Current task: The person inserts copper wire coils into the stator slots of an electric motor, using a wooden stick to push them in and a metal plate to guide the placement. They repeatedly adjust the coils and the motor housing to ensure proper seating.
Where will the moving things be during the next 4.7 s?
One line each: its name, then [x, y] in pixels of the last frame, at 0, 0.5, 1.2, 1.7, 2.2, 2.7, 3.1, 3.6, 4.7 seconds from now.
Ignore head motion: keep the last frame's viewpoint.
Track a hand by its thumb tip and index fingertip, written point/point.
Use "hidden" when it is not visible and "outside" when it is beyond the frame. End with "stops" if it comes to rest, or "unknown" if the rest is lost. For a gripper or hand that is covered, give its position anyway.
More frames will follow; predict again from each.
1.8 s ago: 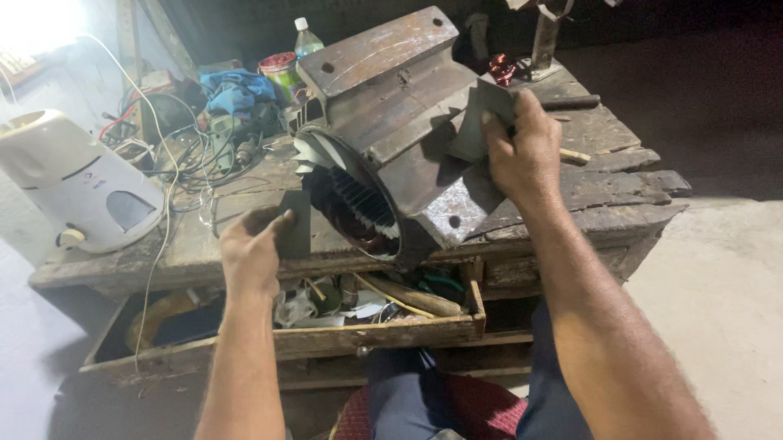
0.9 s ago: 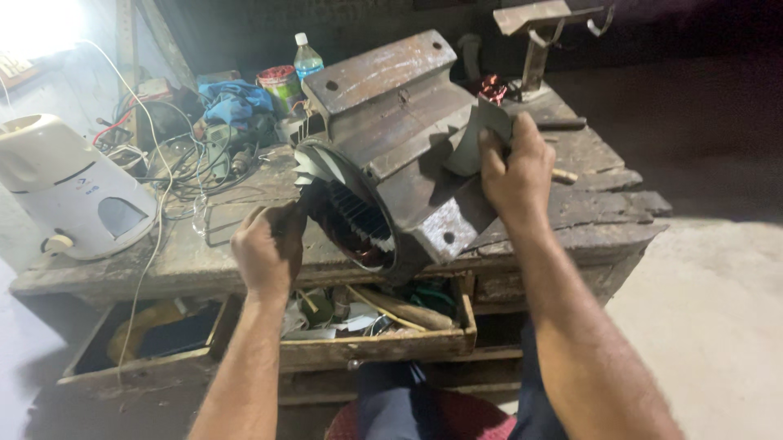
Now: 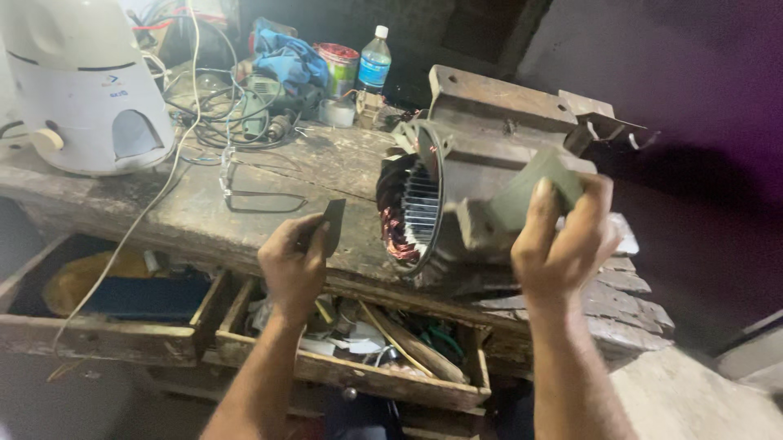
electric motor stator housing: [483, 189] [468, 171] [472, 167] [472, 166] [469, 166] [473, 169] [464, 168] [466, 171] [470, 179]
stack of grey-green insulation papers: [532, 189] [534, 96] [515, 78] [521, 77] [527, 77] [534, 91] [546, 137] [562, 168] [568, 171]
grey-green insulation paper piece: [329, 227] [338, 202] [397, 168] [409, 162] [404, 189] [400, 214] hidden hidden hidden
left hand: [323, 226]/[318, 216] [332, 199]/[331, 190] [393, 168]/[400, 164] [401, 174]/[405, 166] [393, 178]/[395, 180] [405, 195]/[402, 193] [396, 206]/[388, 202] [392, 203]/[391, 198] [391, 212]/[389, 216]
right hand: [553, 184]/[554, 182] [551, 101]/[552, 98] [528, 77]/[533, 66] [530, 81]/[539, 73] [534, 81]/[541, 78] [545, 94]/[553, 96] [556, 136]/[563, 137] [573, 164]/[582, 169] [577, 168]/[586, 175]

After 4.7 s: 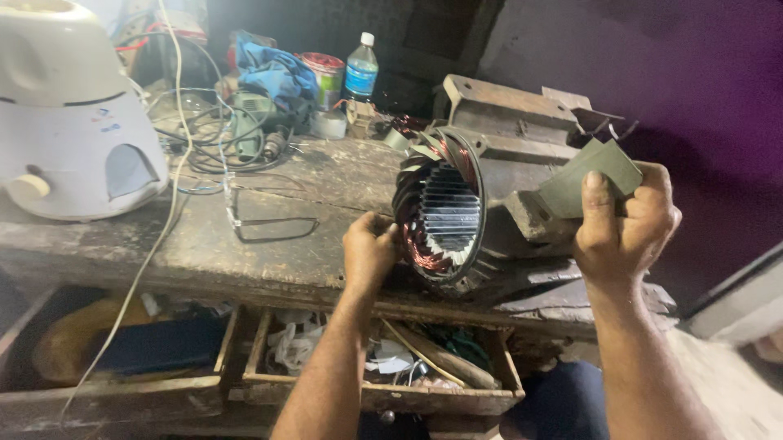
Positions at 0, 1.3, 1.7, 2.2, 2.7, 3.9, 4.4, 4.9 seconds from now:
electric motor stator housing: [495, 196] [518, 208] stops
stack of grey-green insulation papers: [587, 180] [572, 185] [570, 186] [587, 177] [586, 176] [585, 171] [590, 179] [582, 174]
grey-green insulation paper piece: hidden hidden [547, 154] [367, 224] [393, 239] [403, 268] hidden hidden
left hand: [396, 226]/[394, 230] [573, 160]/[575, 146] [538, 164]/[539, 139] [369, 235]/[364, 215] [397, 227]/[391, 222] [401, 241]/[397, 247] [403, 259]/[397, 263] [392, 243]/[388, 239]
right hand: [599, 178]/[604, 182] [592, 182]/[586, 171] [599, 179]/[587, 175] [603, 168]/[595, 163] [603, 165]/[593, 163] [600, 167]/[593, 161] [607, 172]/[600, 165] [597, 172]/[592, 166]

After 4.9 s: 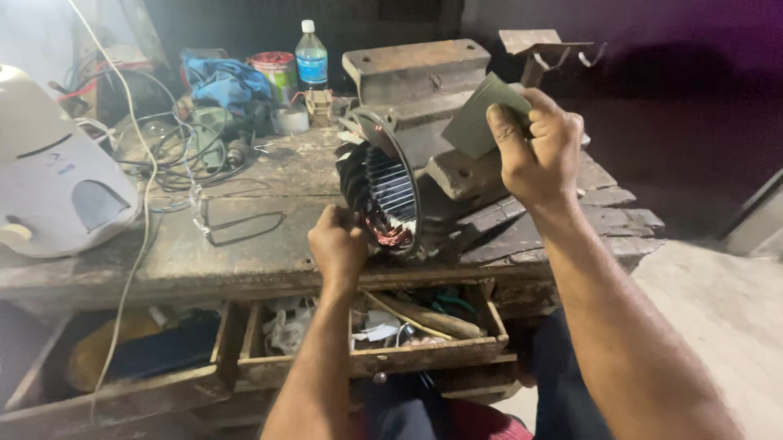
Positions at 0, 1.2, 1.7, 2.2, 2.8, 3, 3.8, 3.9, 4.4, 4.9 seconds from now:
stack of grey-green insulation papers: [483, 115] [482, 134] [481, 141] [482, 138] [477, 119] [466, 110] [453, 125] stops
grey-green insulation paper piece: hidden hidden hidden [398, 118] [337, 231] [348, 220] hidden hidden hidden hidden
left hand: [354, 220]/[351, 217] [362, 175]/[355, 173] [473, 119]/[479, 115] [389, 108]/[391, 104] [330, 213]/[334, 205] [351, 213]/[338, 193] [356, 197]/[359, 196] [357, 202]/[356, 200] [356, 206]/[362, 196] [360, 182]/[362, 190]
right hand: [494, 109]/[491, 104] [494, 123]/[500, 129] [503, 133]/[499, 126] [499, 128]/[497, 127] [491, 103]/[488, 107] [480, 97]/[484, 104] [468, 109]/[466, 108] stops

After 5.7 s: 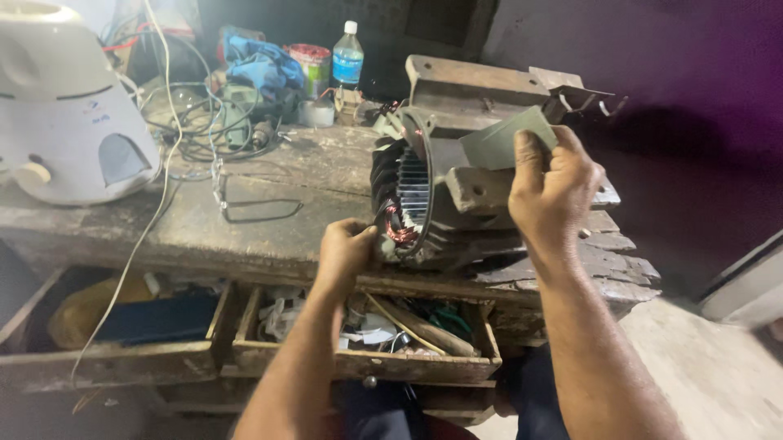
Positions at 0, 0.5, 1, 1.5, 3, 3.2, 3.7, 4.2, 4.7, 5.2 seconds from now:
electric motor stator housing: [467, 171] [460, 166] [458, 169] [460, 169] [450, 160] [448, 160] [448, 169] [443, 175] [438, 155] [434, 154]
stack of grey-green insulation papers: [507, 139] [503, 150] [502, 147] [503, 142] [511, 146] [510, 137] [531, 129] [535, 126] [480, 42] [463, 38]
left hand: [378, 227]/[380, 231] [379, 224]/[379, 229] [393, 220]/[382, 211] [382, 211]/[375, 204] [255, 138]/[260, 120] [379, 139]/[360, 114] [304, 121]/[294, 87] [335, 153]/[308, 123] [346, 216]/[322, 167] [352, 214]/[327, 171]
right hand: [523, 129]/[520, 134] [518, 138]/[515, 136] [515, 139]/[513, 142] [515, 135]/[518, 138] [522, 135]/[521, 140] [522, 131]/[524, 135] [535, 125]/[532, 124] [536, 122]/[536, 132] [484, 51]/[510, 70] [459, 43]/[475, 60]

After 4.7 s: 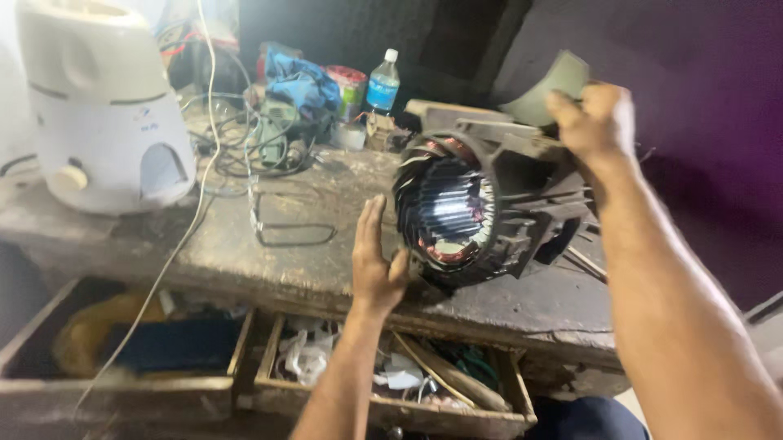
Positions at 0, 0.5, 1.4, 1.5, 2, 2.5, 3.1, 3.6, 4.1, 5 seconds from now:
electric motor stator housing: [492, 196] [486, 194] [483, 190] [485, 192] [488, 198] [497, 206] [505, 208] [522, 196] [469, 197] [524, 198]
stack of grey-green insulation papers: [548, 90] [529, 84] [512, 93] [515, 96] [545, 99] [503, 102] [566, 104] [591, 259] [564, 266] [568, 260]
left hand: [396, 251]/[379, 199] [402, 249]/[385, 203] [407, 253]/[398, 212] [408, 253]/[397, 212] [402, 245]/[386, 209] [397, 238]/[385, 211] [588, 119]/[570, 86] [562, 134]/[524, 130] [479, 116]/[462, 126] [550, 117]/[517, 131]
right hand: [551, 100]/[575, 121] [525, 89]/[538, 107] [524, 85]/[530, 86] [528, 87]/[530, 89] [547, 96]/[568, 116] [513, 93]/[519, 95] [583, 95]/[564, 111] [592, 263]/[586, 256] [566, 278]/[578, 254] [581, 264]/[584, 262]

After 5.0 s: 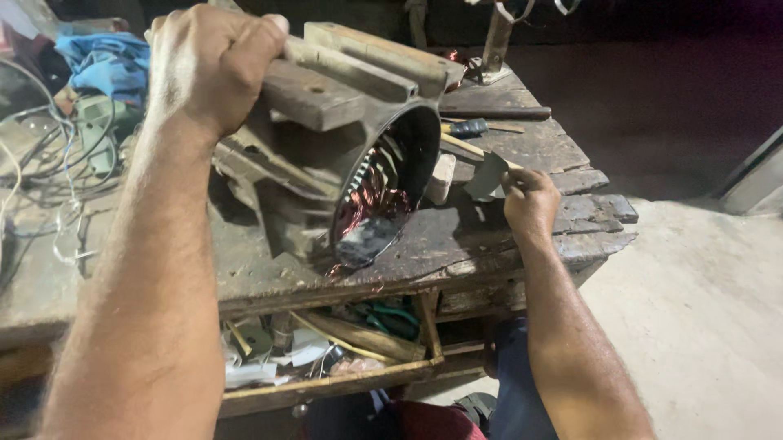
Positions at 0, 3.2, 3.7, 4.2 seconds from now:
stack of grey-green insulation papers: [488, 177] [478, 196] stops
grey-green insulation paper piece: hidden [397, 204] [390, 207] [384, 215]
right hand: [507, 177]/[512, 173] [387, 212]/[400, 192] [384, 209]/[396, 198] [382, 178]/[380, 184]

